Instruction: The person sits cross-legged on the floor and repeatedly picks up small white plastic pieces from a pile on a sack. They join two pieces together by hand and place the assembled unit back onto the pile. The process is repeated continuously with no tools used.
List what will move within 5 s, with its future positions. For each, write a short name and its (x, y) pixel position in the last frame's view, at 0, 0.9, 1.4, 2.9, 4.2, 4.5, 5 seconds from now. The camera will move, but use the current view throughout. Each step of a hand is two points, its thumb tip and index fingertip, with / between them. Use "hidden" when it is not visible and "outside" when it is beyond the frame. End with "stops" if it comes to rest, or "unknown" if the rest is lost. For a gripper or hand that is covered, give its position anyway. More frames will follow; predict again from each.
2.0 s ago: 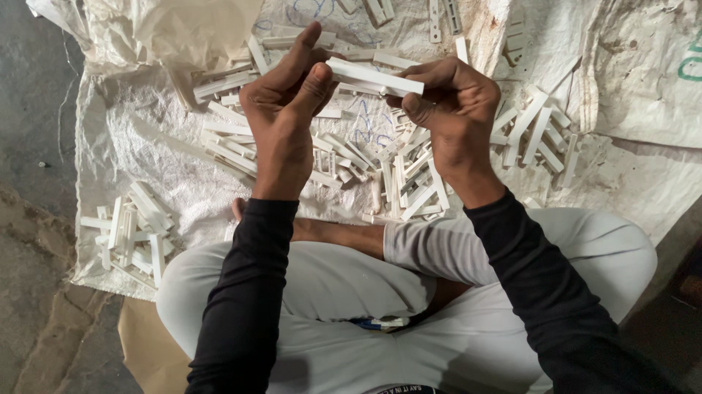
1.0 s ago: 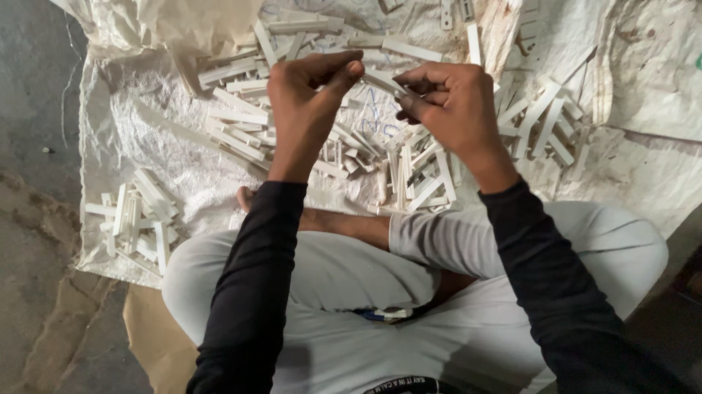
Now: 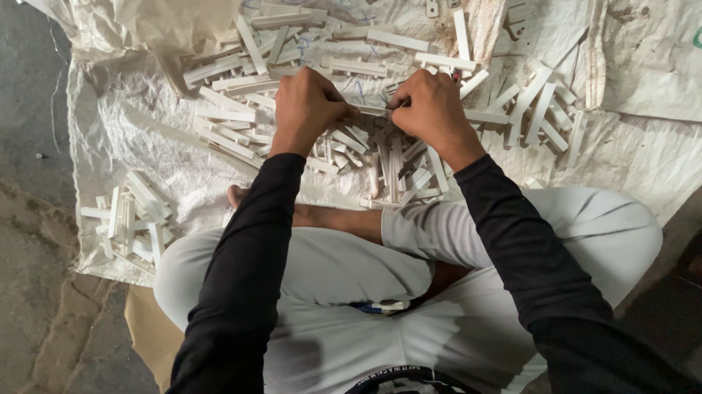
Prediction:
long white plastic piece: (371, 109) (372, 114) (364, 48) (348, 44) (367, 48) (319, 85) (290, 54)
left hand: (355, 106)/(340, 104) (354, 108)/(336, 102) (353, 91)/(333, 69) (154, 244)/(121, 246) (348, 70)/(330, 64) (322, 51)/(331, 44) (302, 38)/(317, 39)
right hand: (400, 108)/(397, 105) (401, 114)/(402, 110) (382, 62)/(379, 51) (366, 104)/(366, 58) (379, 76)/(383, 70) (346, 114)/(345, 96) (436, 64)/(448, 58)

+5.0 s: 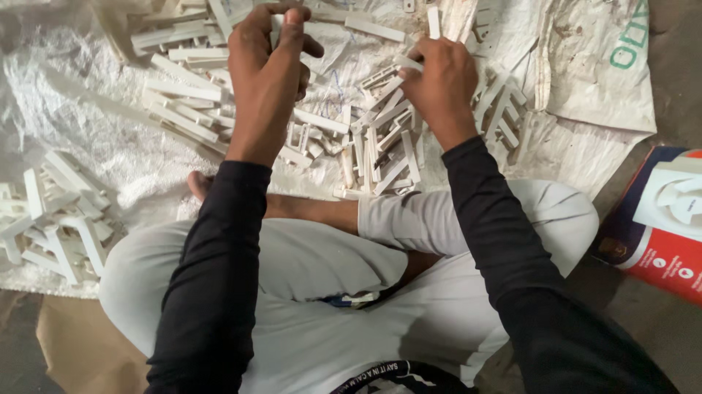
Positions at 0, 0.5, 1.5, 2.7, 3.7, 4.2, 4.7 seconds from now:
long white plastic piece: (278, 30) (289, 41) (284, 46) hidden hidden hidden hidden
bunch of white plastic pieces: hidden (400, 86) (374, 77) (347, 92) (470, 39) (477, 37) (476, 51)
translucent plastic bag: (71, 9) (71, 9) (71, 9) (71, 9) (71, 9) outside hidden
left hand: (295, 14)/(306, 18) (312, 30)/(316, 30) (307, 33)/(298, 22) (340, 47)/(335, 59) outside outside outside
right hand: (402, 64)/(414, 59) (402, 95)/(424, 86) (374, 114)/(375, 83) (339, 95)/(338, 65) (464, 25)/outside (464, 25)/outside (458, 41)/outside

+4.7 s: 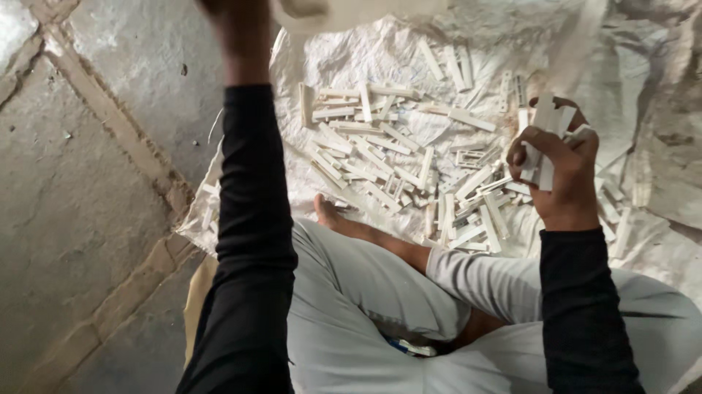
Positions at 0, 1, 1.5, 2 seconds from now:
bunch of white plastic pieces: (547, 140) (577, 126) (545, 141) (368, 72)
translucent plastic bag: (346, 11) (344, 29) (343, 39) (276, 65)
left hand: outside (276, 34)/(271, 28) (326, 62)/(319, 65) (324, 49)/(315, 78)
right hand: (529, 131)/(536, 103) (559, 119)/(572, 82) (523, 136)/(522, 103) (346, 82)/(340, 60)

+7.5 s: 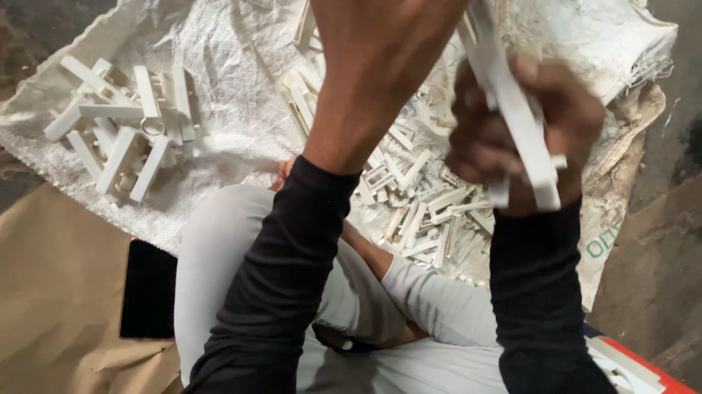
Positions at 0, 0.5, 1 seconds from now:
bunch of white plastic pieces: (518, 126) (521, 16) hidden
left hand: outside outside/(437, 10) outside/(439, 9)
right hand: (529, 55)/(483, 94) outside outside

